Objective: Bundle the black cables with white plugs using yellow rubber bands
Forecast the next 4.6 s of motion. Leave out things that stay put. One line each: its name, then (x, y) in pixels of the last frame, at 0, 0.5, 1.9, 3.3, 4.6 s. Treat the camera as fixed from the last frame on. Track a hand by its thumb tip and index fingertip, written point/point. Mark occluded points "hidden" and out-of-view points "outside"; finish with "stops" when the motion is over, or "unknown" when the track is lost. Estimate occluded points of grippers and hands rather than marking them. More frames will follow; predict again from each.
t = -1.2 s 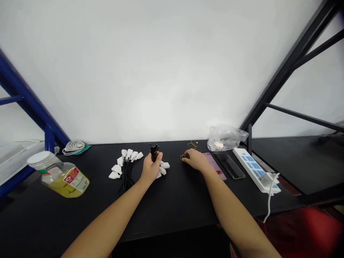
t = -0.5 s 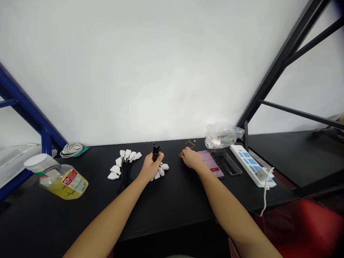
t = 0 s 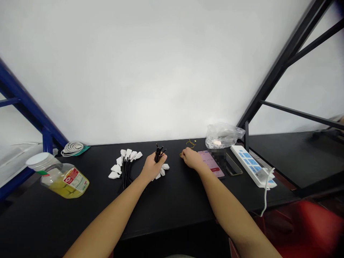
yellow rubber band: (182, 155) (183, 157) (165, 156) hidden (171, 155)
left hand: (165, 155)/(165, 158) (166, 156)/(165, 160) (170, 162)/(168, 158) (167, 160)/(164, 163) (172, 159)/(171, 160)
right hand: (183, 155)/(183, 157) (186, 152)/(186, 154) (169, 155)/(169, 155) (161, 177)/(161, 175) (176, 152)/(170, 140)

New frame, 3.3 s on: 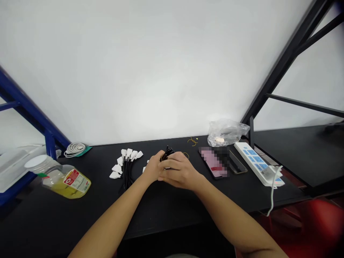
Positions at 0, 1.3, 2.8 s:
left hand: (167, 159)/(164, 162) (171, 159)/(171, 160) (170, 161)/(169, 157)
right hand: (161, 178)/(160, 175) (175, 152)/(170, 139) (165, 163)/(173, 161)

